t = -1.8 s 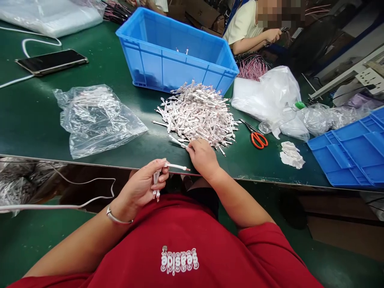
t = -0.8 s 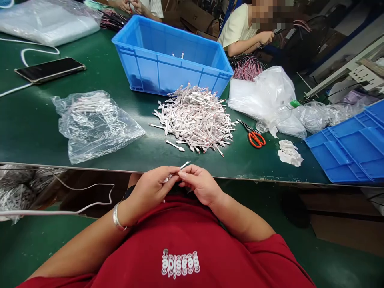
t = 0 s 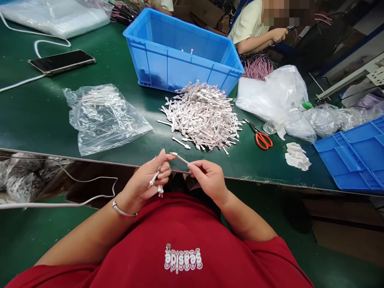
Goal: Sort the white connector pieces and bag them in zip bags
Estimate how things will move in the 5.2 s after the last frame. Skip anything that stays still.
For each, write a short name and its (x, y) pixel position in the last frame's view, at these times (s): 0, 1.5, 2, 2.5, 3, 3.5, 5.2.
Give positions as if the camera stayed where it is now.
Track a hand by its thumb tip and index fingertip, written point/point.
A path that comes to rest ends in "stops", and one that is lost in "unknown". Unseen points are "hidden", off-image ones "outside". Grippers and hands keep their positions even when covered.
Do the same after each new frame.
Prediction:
clear plastic zip bag: (104, 118) (104, 118) (104, 118) (104, 118) (104, 118) (100, 115) (96, 102)
bunch of white connectors: (158, 179) (148, 140) (156, 169) (149, 158) (162, 150) (120, 142) hidden
left hand: (167, 152)/(173, 159) (156, 136)/(153, 130) (156, 151)/(161, 158) (158, 141)/(154, 157) (140, 147)/(140, 136) (106, 135)/(106, 125) (80, 110)/(80, 103)
right hand: (189, 165)/(188, 168) (148, 152)/(148, 159) (151, 167)/(148, 174) (163, 159)/(159, 159) (156, 152)/(153, 157) (120, 146)/(123, 149) unknown

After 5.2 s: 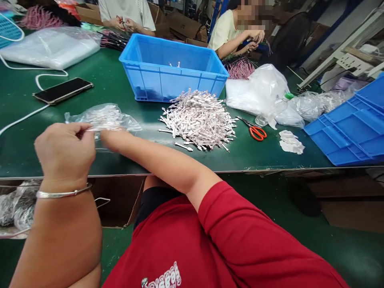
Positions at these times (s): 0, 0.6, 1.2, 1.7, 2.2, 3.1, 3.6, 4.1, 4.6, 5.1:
clear plastic zip bag: (105, 122) (109, 133) (109, 133) (109, 133) (109, 133) (109, 133) (109, 133) (104, 123) (108, 122) (103, 120)
white connector piece: (184, 146) (181, 153) (189, 154) (197, 156) (196, 159) (189, 157) (147, 141) hidden hidden hidden
left hand: (94, 131)/(91, 125) (175, 161)/(175, 157) (195, 152)/(196, 152) (197, 153)/(189, 148) (189, 158)/(188, 159) (184, 155)/(183, 159) (145, 145)/(145, 150) (130, 126)/(119, 131) (133, 131)/(123, 134) (125, 133)/(117, 136)

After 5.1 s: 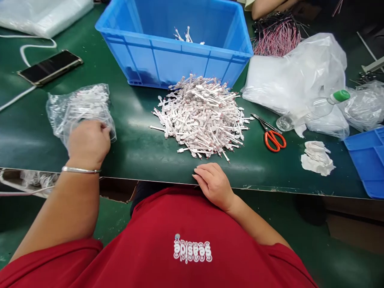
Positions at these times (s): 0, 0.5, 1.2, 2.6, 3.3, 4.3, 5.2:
bunch of white connectors: hidden hidden hidden hidden (182, 140) (174, 148) (161, 142)
left hand: (109, 129)/(104, 130) (118, 132)/(116, 133) (170, 141)/(176, 132) (183, 143)/(186, 143) (183, 141)/(181, 143) (176, 145)/(183, 140) (165, 145)/(166, 144)
right hand: (196, 176)/(193, 173) (195, 176)/(193, 173) (197, 176)/(193, 174) (198, 173)/(194, 170) (188, 141)/(187, 128) (183, 141)/(176, 138) (169, 149)/(162, 136)

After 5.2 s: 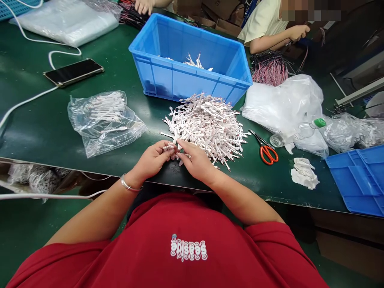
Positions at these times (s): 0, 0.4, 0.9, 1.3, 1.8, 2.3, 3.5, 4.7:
bunch of white connectors: (173, 147) (177, 159) (187, 167) (188, 167) (187, 166) (185, 169) (191, 169) (191, 169)
left hand: (177, 151)/(176, 150) (186, 153)/(184, 151) (190, 161)/(197, 158) (187, 156)/(198, 157) (182, 151)/(194, 154) (191, 165)/(193, 158) (189, 160)/(198, 157) (189, 157)/(197, 157)
right hand: (179, 154)/(173, 142) (183, 158)/(179, 165) (189, 172)/(183, 180) (185, 174)/(185, 180) (186, 176)/(186, 180) (192, 174)/(192, 182) (198, 170)/(196, 175) (184, 185)/(187, 195)

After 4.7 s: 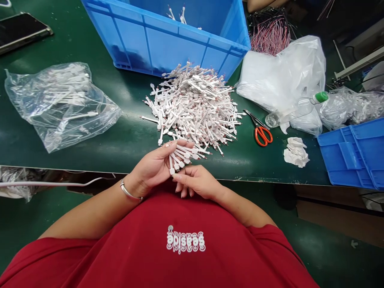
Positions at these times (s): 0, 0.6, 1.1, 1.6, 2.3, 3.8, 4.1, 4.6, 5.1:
bunch of white connectors: (180, 157) (182, 159) (185, 161) (186, 162) (189, 181) (185, 179) (184, 180) (189, 187) (158, 140)
left hand: (177, 144)/(186, 143) (183, 148)/(189, 146) (185, 151)/(190, 147) (181, 149)/(193, 149) (190, 180)/(205, 171) (169, 178)/(179, 156) (170, 182)/(174, 154) (182, 179)/(195, 167) (157, 143)/(166, 145)
right hand: (172, 175)/(178, 185) (175, 172)/(179, 184) (196, 166)/(195, 173) (199, 168)/(197, 176) (203, 163)/(172, 191) (175, 187)/(172, 193) (175, 188)/(171, 194) (170, 184)/(174, 191) (151, 144)/(158, 141)

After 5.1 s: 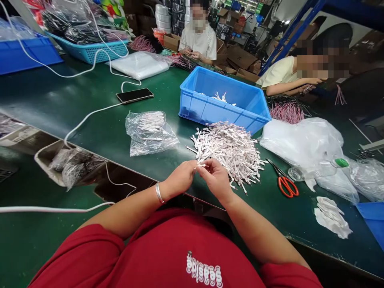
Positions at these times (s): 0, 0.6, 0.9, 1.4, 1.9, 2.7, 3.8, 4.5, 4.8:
clear plastic zip bag: (150, 133) (150, 133) (150, 133) (150, 133) (150, 133) (150, 133) (146, 126) (143, 124) (146, 127)
bunch of white connectors: (200, 166) (185, 159) (184, 162) (176, 153) (170, 152) (152, 162) (153, 130) hidden hidden
left hand: (198, 168)/(202, 172) (191, 159)/(190, 165) (189, 161)/(191, 164) (182, 151)/(182, 147) (176, 150)/(181, 147) (142, 150)/(141, 145) (140, 138)/(144, 138) (138, 139)/(142, 137) (138, 140)/(140, 139)
right hand: (197, 167)/(200, 166) (193, 153)/(197, 159) (186, 158)/(186, 160) (191, 152)/(184, 150) (177, 163)/(177, 147) (159, 161)/(154, 163) (152, 136)/(152, 131) unknown

